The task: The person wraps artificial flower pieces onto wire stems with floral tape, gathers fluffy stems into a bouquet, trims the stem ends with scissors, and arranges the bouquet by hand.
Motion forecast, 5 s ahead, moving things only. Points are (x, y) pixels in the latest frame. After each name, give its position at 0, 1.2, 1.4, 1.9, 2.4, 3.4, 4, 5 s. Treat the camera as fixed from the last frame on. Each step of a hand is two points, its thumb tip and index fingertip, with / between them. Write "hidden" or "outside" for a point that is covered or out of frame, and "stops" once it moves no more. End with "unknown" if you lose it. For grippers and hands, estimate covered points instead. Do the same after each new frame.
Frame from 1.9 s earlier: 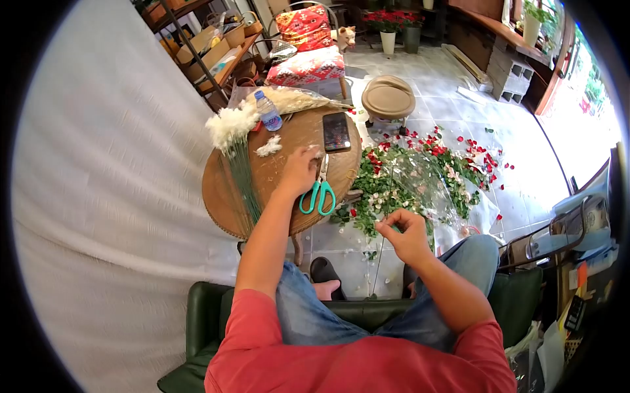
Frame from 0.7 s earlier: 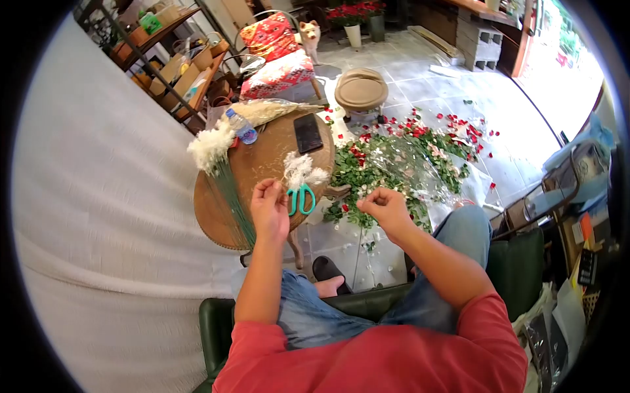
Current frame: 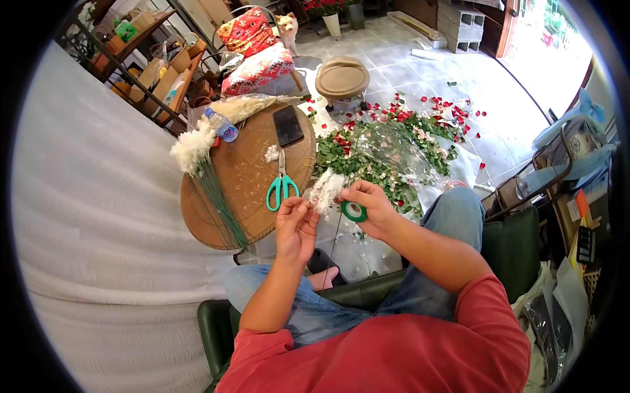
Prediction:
white fluffy flower sprig: (326, 190) (323, 190) (323, 189) (333, 190) (331, 193) (337, 215) (343, 208) (298, 193)
thin green wire stem: (340, 218) (349, 217) (350, 218) (349, 216) (348, 205) (346, 210) (354, 211) (349, 210)
green floral tape roll: (354, 209) (361, 211) (361, 211) (362, 210) (361, 215) (360, 224) (372, 215) hidden
left hand: (300, 207)/(297, 200) (313, 211)/(309, 208) (311, 212)/(310, 206) (319, 216)/(321, 210) (328, 222)/(326, 216) (326, 226)/(325, 210) (323, 228)/(323, 224) (278, 208)/(279, 203)
right hand: (347, 190)/(352, 194) (348, 196)/(355, 197) (350, 197)/(357, 198) (353, 194)/(360, 195) (344, 205)/(352, 202) (350, 216)/(356, 212) (359, 200)/(364, 197) (344, 203)/(353, 201)

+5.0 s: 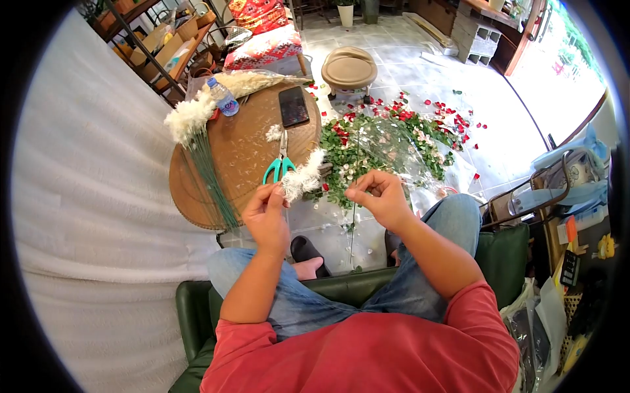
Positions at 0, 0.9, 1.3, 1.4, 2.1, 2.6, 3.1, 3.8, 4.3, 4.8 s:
white fluffy flower sprig: (303, 178) (329, 189) (325, 190) (326, 190) (339, 195) (322, 192) (334, 192) (333, 192) (318, 182) (289, 188)
thin green wire stem: (354, 201) (361, 191) (363, 192) (364, 191) (370, 188) (372, 184) (351, 194) (352, 192) (365, 191) (333, 214)
green floral tape roll: hidden hidden hidden hidden hidden hidden (366, 205) (367, 201) (380, 187) (348, 218)
left hand: (280, 191)/(282, 186) (302, 205)/(303, 197) (293, 201)/(293, 194) (294, 201)/(294, 195) (310, 211)/(310, 204) (294, 204)/(294, 198) (314, 209)/(314, 204) (312, 210)/(314, 205) (292, 191)/(300, 186) (292, 193)/(292, 184)
right hand: (351, 194)/(360, 193) (358, 187)/(367, 188) (361, 191)/(369, 191) (362, 190)/(372, 187) (366, 188)/(375, 186) (368, 182)/(376, 181) (347, 207)/(352, 205) (351, 199)/(356, 198) (361, 182)/(366, 184) (336, 223)/(341, 221)

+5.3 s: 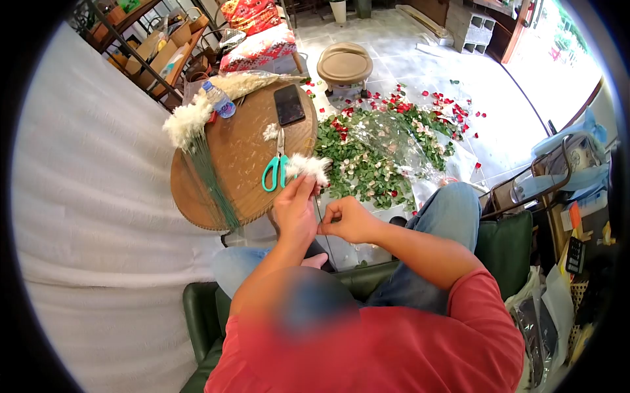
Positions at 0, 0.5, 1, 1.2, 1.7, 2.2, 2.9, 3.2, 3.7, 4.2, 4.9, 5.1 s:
white fluffy flower sprig: (308, 168) (358, 130) (378, 180) (381, 178) (375, 183) (358, 177) (347, 175) (337, 170) (347, 171) stops
left hand: (306, 180)/(309, 173) (337, 132)/(336, 126) (355, 194)/(354, 184) (357, 199)/(354, 193) (356, 209)/(356, 199) (343, 197)/(343, 196) (343, 207)/(341, 207) (343, 205)/(341, 203) (344, 205)/(343, 197) (350, 210)/(350, 201) stops
right hand: (321, 233)/(328, 230) (351, 181)/(343, 180) (362, 191)/(356, 185) (366, 195)/(361, 189) (359, 197)/(354, 191) (356, 199)/(349, 198) (351, 203)/(350, 201) (352, 203)/(348, 203) (349, 204)/(345, 203) (351, 204)/(347, 204) (352, 201)/(347, 197) (352, 200)/(347, 196)

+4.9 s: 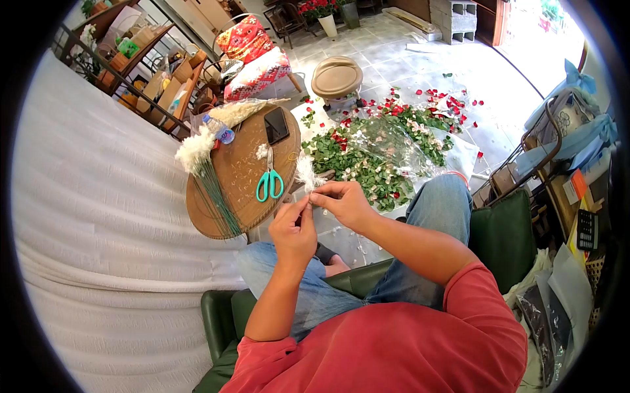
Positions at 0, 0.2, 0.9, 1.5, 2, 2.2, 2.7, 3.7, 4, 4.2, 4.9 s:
white fluffy flower sprig: (308, 173) (307, 173) (315, 176) (311, 173) (310, 173) (311, 174) (315, 172) (316, 175) (324, 176) (326, 180) (323, 181)
right hand: (314, 199)/(312, 196) (313, 198)/(312, 196) (311, 197)/(307, 209) (313, 201)/(309, 201) (313, 198)/(310, 198) (312, 199)/(309, 201) (313, 198)/(309, 198) (316, 200)/(310, 200) (313, 199)/(309, 200) (312, 200)/(308, 202) (311, 203)/(301, 204)

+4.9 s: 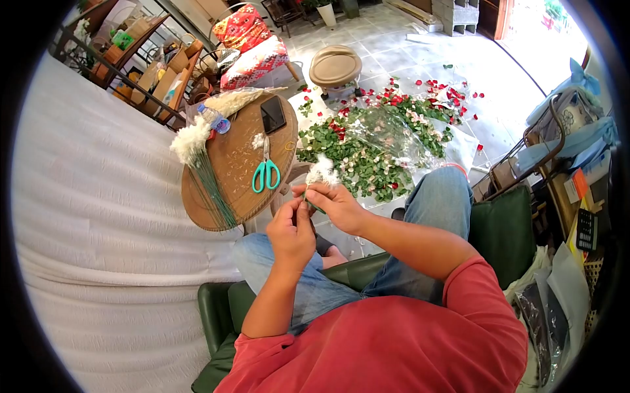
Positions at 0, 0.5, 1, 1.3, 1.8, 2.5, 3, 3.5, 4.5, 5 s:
white fluffy flower sprig: (321, 172) (306, 169) (318, 169) (299, 168) (310, 173) (308, 168) (302, 169) (292, 164) stops
green floral tape roll: (316, 205) (312, 204) (307, 201) (306, 202) (303, 201) (304, 202) (322, 197) (322, 190) (305, 204) hidden
left hand: (305, 204)/(305, 202) (304, 211)/(303, 208) (304, 211)/(303, 212) (307, 212)/(310, 212) (304, 213)/(304, 213) (298, 213)/(301, 216) (296, 210)/(304, 222) (298, 206)/(302, 213) (286, 207)/(296, 215) (301, 211)/(296, 210)

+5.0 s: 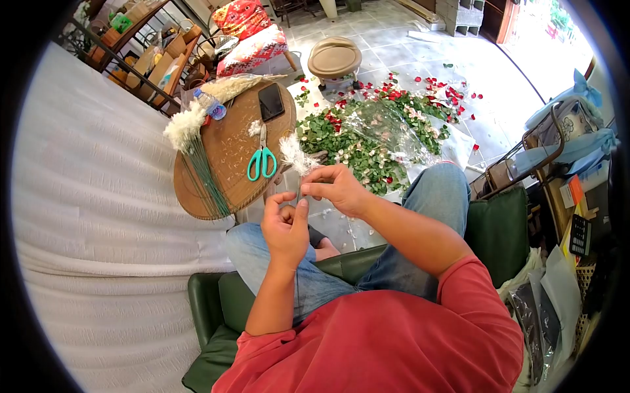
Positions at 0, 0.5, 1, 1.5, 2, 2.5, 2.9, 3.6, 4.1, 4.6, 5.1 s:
white fluffy flower sprig: (296, 154) (302, 159) (310, 158) (306, 170) (303, 170) (304, 168) (305, 168) (301, 170) (304, 177) (327, 133) (141, 162)
thin green wire stem: (296, 246) (301, 246) (293, 242) (300, 253) (298, 248) (298, 248) (299, 247) (296, 251) (292, 266) (311, 226) (202, 234)
teal-handled scissors: (263, 156) (263, 156) (263, 156) (265, 173) (301, 260) (300, 249) (302, 249) (297, 255) (244, 166) (241, 163) (227, 176)
left hand: (300, 201)/(295, 200) (301, 198)/(306, 202) (280, 184)/(282, 187) (264, 191)/(254, 185) (312, 291)/(310, 279) (309, 280)/(309, 266) (310, 281)/(309, 265) (302, 282)/(302, 271) (249, 180)/(240, 179) (310, 278)/(314, 272) (230, 269)/(233, 262)
right hand: (305, 189)/(300, 186) (304, 189)/(298, 190) (305, 189)/(301, 190) (314, 198)/(308, 199) (314, 201)/(304, 195) (316, 199)/(303, 190) (318, 200)/(303, 191) (316, 202)/(310, 198) (304, 206)/(302, 206) (318, 163)/(317, 165) (232, 183)/(235, 170)

